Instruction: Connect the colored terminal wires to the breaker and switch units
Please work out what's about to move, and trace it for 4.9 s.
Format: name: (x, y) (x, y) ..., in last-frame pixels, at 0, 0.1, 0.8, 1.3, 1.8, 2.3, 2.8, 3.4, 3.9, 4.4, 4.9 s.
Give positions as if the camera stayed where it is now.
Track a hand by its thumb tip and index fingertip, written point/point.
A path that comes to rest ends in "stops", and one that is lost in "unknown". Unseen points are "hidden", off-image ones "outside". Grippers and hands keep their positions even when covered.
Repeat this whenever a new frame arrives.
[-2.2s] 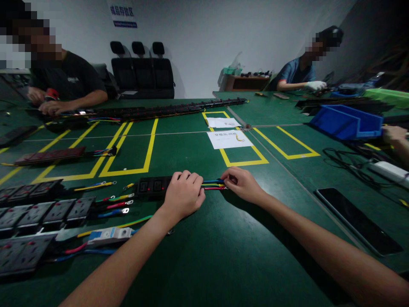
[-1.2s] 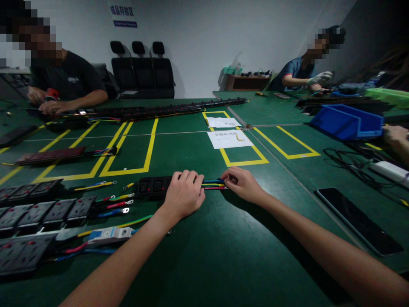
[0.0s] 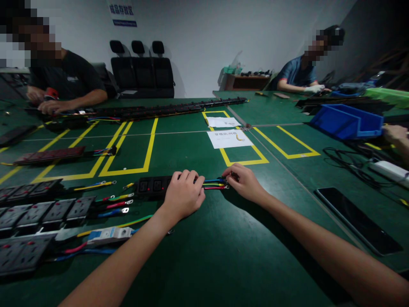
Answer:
left hand: (203, 188)/(203, 180) (203, 188)/(203, 180) (201, 186)/(198, 169) (185, 170)/(188, 170) (186, 172)/(188, 174) stops
right hand: (228, 177)/(224, 178) (230, 176)/(225, 177) (223, 178)/(219, 177) (222, 177)/(218, 178) (222, 178)/(218, 181) (222, 178)/(221, 177) (224, 179)/(221, 177) (223, 178)/(221, 178) (227, 173)/(221, 178) (226, 173)/(222, 179) (218, 184)/(215, 181)

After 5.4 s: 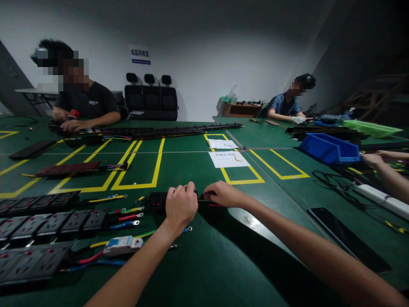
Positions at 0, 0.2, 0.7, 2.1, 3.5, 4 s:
black socket module with colored wires: (178, 201) (178, 201) (180, 200) (186, 195) (183, 198) (183, 198)
right hand: (208, 196)/(204, 200) (220, 194)/(220, 199) (216, 200)/(211, 195) (238, 191)/(233, 190) (232, 193)/(228, 192) (234, 191)/(229, 191)

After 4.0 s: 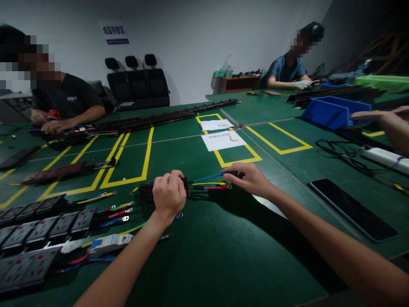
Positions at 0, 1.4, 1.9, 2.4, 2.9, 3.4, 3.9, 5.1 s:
black socket module with colored wires: (170, 190) (172, 195) (177, 190) (177, 190) (178, 195) (181, 190) stops
left hand: (178, 177)/(183, 179) (188, 168)/(185, 181) (190, 194)/(192, 182) (192, 195)/(197, 176) (194, 202)/(199, 186) (194, 195)/(202, 176) (195, 185)/(205, 170) (194, 190)/(206, 171)
right hand: (224, 176)/(221, 175) (217, 186)/(210, 191) (215, 186)/(214, 188) (217, 188)/(212, 184) (214, 193)/(209, 193) (217, 192)/(209, 187) (220, 188)/(212, 184) (220, 189)/(211, 186)

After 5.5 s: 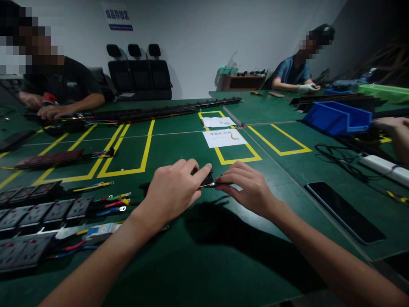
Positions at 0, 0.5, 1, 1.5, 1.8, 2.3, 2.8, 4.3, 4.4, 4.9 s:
black socket module with colored wires: (183, 184) (183, 184) (182, 183) (183, 184) (183, 185) (183, 179) (184, 177) (186, 186) (184, 187) (182, 195)
left hand: (198, 188)/(209, 166) (196, 186)/(210, 168) (196, 180)/(209, 166) (195, 184)/(207, 168) (195, 186)/(207, 170) (197, 172)/(210, 165) (201, 175)/(214, 168) (200, 187)/(204, 164) (200, 185)/(201, 162) (206, 195)/(206, 172)
right hand: (218, 187)/(215, 184) (218, 188)/(216, 185) (218, 187)/(216, 184) (215, 188)/(211, 187) (213, 189)/(209, 190) (217, 184)/(214, 181) (218, 186)/(215, 183) (221, 183)/(219, 179) (222, 184)/(224, 183) (224, 188)/(214, 188)

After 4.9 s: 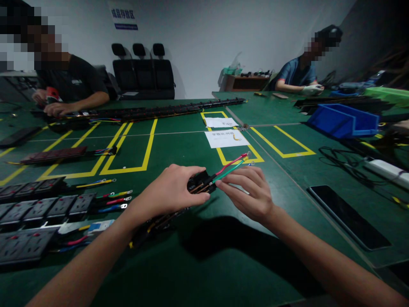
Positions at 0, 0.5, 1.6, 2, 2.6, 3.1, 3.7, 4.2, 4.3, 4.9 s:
black socket module with colored wires: (183, 194) (182, 194) (169, 184) (167, 184) (164, 183) (164, 184) (162, 183) (157, 180) stops
left hand: (208, 195)/(208, 172) (207, 195)/(210, 174) (191, 188)/(196, 168) (191, 187)/(194, 169) (190, 186)/(192, 167) (189, 187)/(192, 169) (187, 186)/(190, 171) (184, 184)/(186, 166) stops
right hand: (225, 188)/(215, 188) (223, 192)/(213, 192) (223, 181)/(218, 177) (230, 173)/(226, 172) (221, 181)/(220, 174) (224, 177)/(218, 172) (223, 181)/(217, 173) (227, 175)/(222, 170) (229, 172)/(223, 169) (236, 164)/(230, 166)

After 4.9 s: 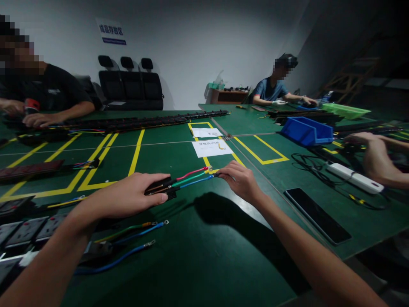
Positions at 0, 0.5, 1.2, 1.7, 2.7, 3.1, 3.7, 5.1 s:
black socket module with colored wires: (143, 194) (133, 193) (136, 195) (136, 195) (145, 193) (151, 195) (156, 202) (165, 201)
left hand: (168, 195)/(173, 178) (161, 197)/(165, 177) (162, 199)/(167, 179) (160, 198)/(166, 178) (167, 196)/(171, 178) (172, 196)/(176, 179) (176, 200)/(181, 179) (184, 199)/(185, 176)
right hand: (220, 174)/(215, 176) (221, 171)/(215, 168) (219, 177)/(210, 170) (217, 179)/(212, 172) (216, 176)/(213, 171) (210, 182)/(207, 175) (205, 189)/(199, 188) (202, 189)/(205, 186)

